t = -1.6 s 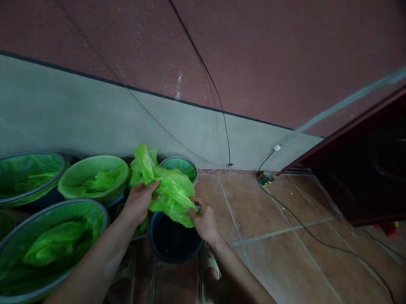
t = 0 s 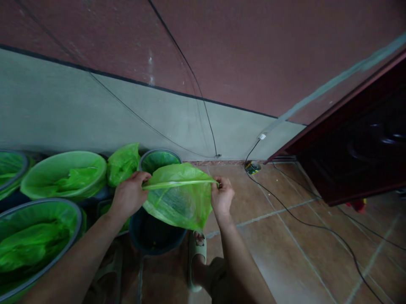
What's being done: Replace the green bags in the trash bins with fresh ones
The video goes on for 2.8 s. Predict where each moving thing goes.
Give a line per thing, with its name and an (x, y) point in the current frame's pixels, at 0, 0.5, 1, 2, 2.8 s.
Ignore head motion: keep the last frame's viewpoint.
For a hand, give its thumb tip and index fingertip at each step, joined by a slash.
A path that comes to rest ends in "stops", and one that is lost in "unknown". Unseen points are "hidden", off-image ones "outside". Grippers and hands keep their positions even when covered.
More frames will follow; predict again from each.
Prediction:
green plastic trash bag: (179, 196) (185, 174) (185, 167) (192, 186) (182, 204)
left hand: (143, 189)/(151, 179) (126, 176)/(129, 161) (150, 177)/(151, 169) (143, 180)/(145, 173) (175, 188)/(173, 176)
right hand: (215, 184)/(212, 181) (245, 191)/(243, 181) (208, 194)/(213, 179) (249, 186)/(247, 177) (193, 192)/(188, 188)

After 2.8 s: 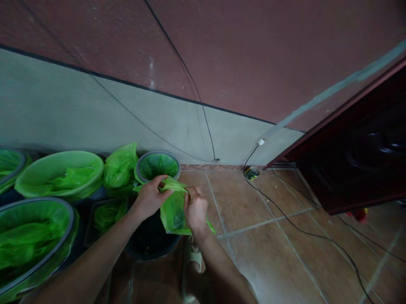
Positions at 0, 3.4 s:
green plastic trash bag: (175, 207) outside

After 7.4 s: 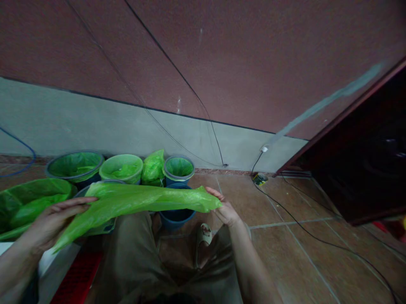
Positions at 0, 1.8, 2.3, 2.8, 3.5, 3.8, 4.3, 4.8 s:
green plastic trash bag: (140, 201) (141, 209) (172, 195) (179, 205) (180, 203) (182, 201) (181, 204) (181, 199)
left hand: (93, 207)/(97, 202) (107, 184)/(106, 179) (166, 184)/(167, 184) (177, 202)/(181, 197) (173, 193)/(179, 195) (180, 198)/(175, 187) (161, 186)/(162, 189) (179, 197)/(186, 188)
right hand: (209, 202)/(207, 190) (194, 215)/(188, 212) unknown

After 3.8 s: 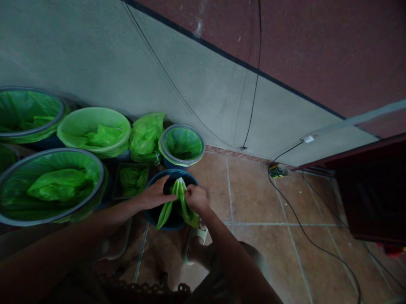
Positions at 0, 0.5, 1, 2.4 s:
left hand: (176, 198)/(171, 177) (149, 175)/(151, 178) (173, 202)/(186, 188) (157, 190)/(152, 189)
right hand: (188, 193)/(185, 195) (195, 212)/(192, 212) (183, 206)/(183, 208) (201, 193)/(204, 182)

